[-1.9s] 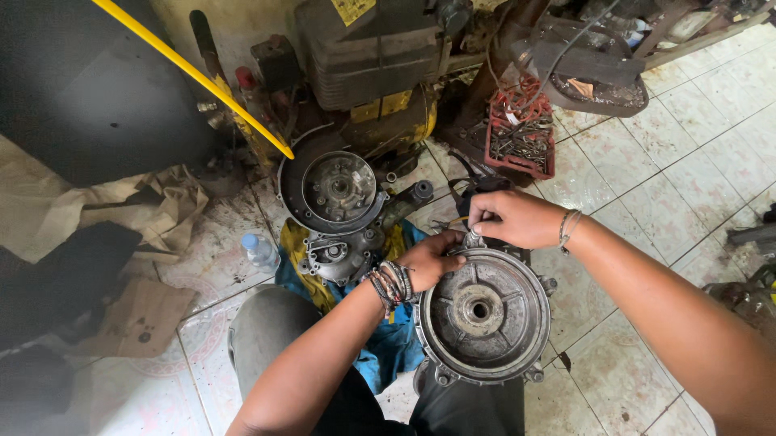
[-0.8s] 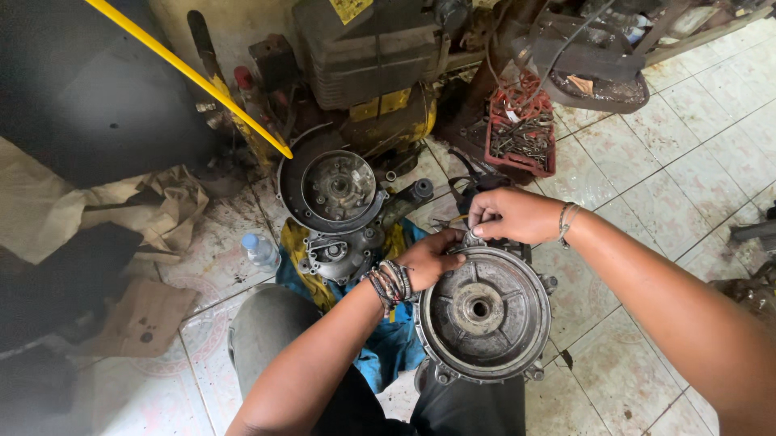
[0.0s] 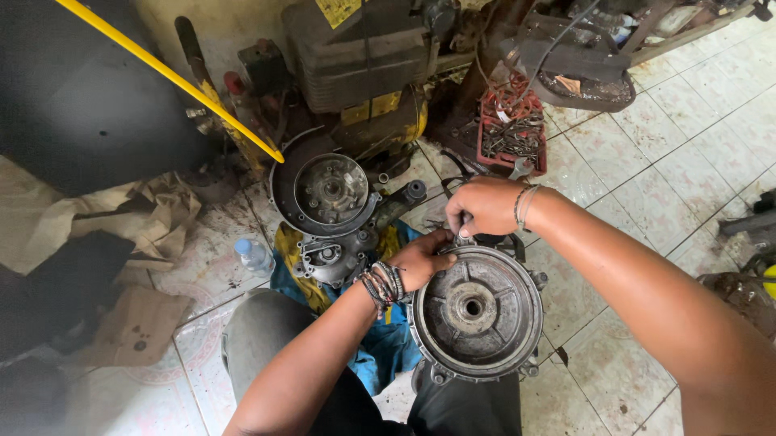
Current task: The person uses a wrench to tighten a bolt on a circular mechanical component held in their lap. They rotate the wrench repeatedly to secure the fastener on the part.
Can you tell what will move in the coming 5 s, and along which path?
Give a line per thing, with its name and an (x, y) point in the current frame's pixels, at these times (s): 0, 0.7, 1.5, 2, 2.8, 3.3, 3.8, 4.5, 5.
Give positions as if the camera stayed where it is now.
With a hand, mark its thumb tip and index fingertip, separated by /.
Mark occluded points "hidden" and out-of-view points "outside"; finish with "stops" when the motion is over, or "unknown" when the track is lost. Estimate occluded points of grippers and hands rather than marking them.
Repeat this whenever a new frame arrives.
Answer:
silver combination wrench: (503, 191) (467, 232) (496, 195) (465, 233) (467, 234) (512, 242) (501, 208) (515, 242) (504, 205)

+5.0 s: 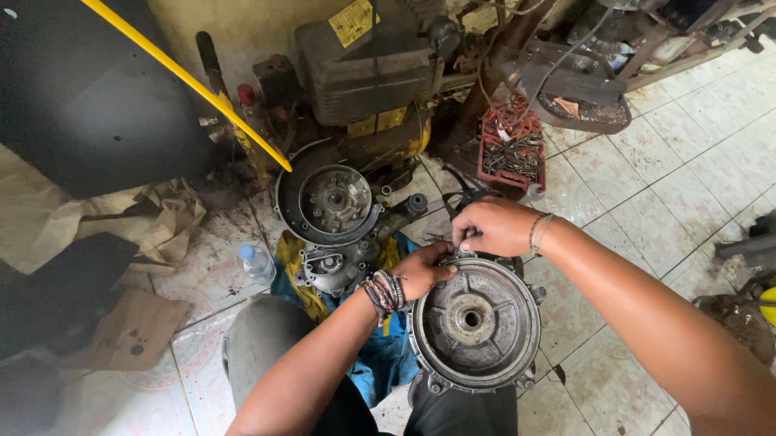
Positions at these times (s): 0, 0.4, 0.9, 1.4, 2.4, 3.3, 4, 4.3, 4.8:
silver combination wrench: (503, 218) (499, 214) (468, 244) (495, 211) (497, 211) (468, 245) (511, 256) (512, 255) (498, 213)

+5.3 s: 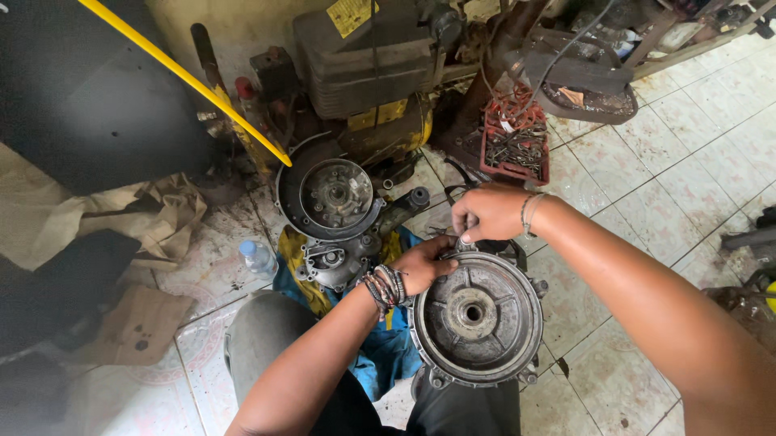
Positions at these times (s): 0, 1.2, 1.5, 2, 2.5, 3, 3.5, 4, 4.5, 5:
silver combination wrench: (503, 211) (502, 209) (517, 254) (471, 239) (472, 242) (472, 238) (498, 197) (516, 254) (471, 239) (470, 239)

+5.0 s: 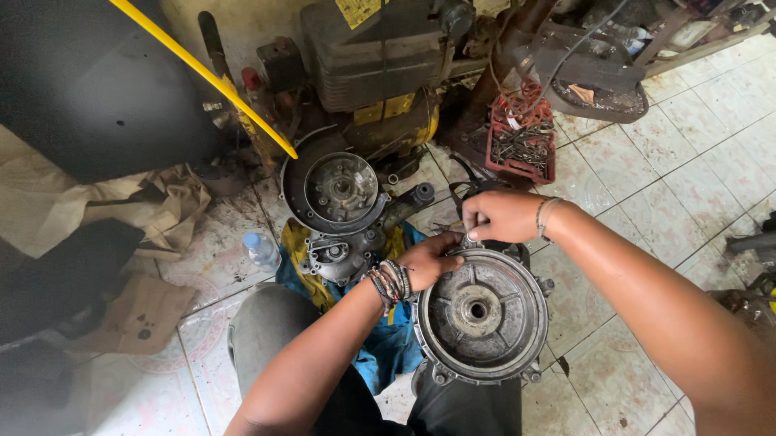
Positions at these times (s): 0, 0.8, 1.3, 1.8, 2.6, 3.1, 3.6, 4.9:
silver combination wrench: (477, 236) (510, 198) (523, 254) (479, 233) (517, 245) (524, 244) (507, 199) (473, 235)

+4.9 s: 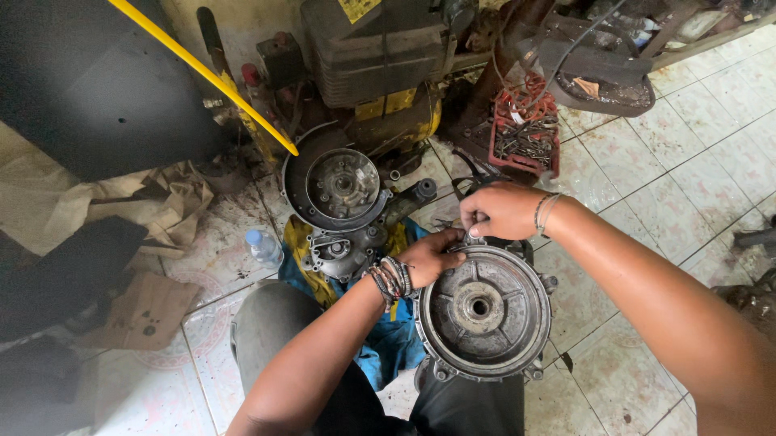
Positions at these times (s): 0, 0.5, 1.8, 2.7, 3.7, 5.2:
silver combination wrench: (475, 233) (525, 243) (488, 231) (521, 243) (508, 198) (481, 232)
right hand: (472, 234)/(469, 233) (484, 226)/(483, 225) (490, 229)/(488, 226) (481, 231)/(484, 229) (472, 232)/(470, 232) (483, 227)/(481, 225)

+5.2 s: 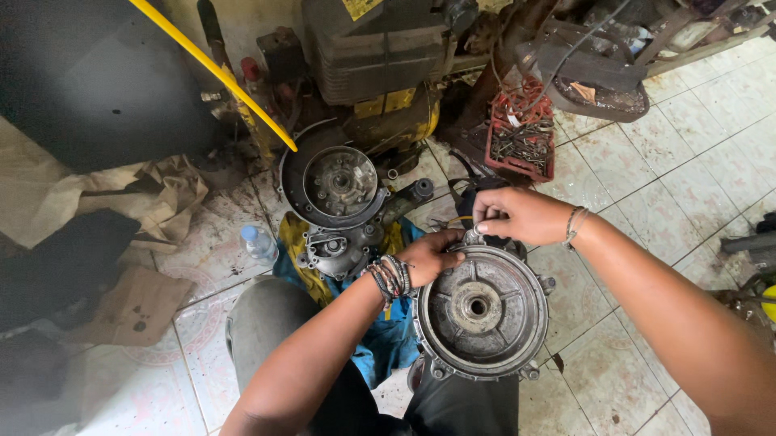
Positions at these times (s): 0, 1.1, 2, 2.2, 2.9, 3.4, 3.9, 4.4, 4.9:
silver combination wrench: (478, 231) (480, 227) (511, 198) (508, 187) (477, 237) (510, 193) (478, 237) (517, 198) (477, 233)

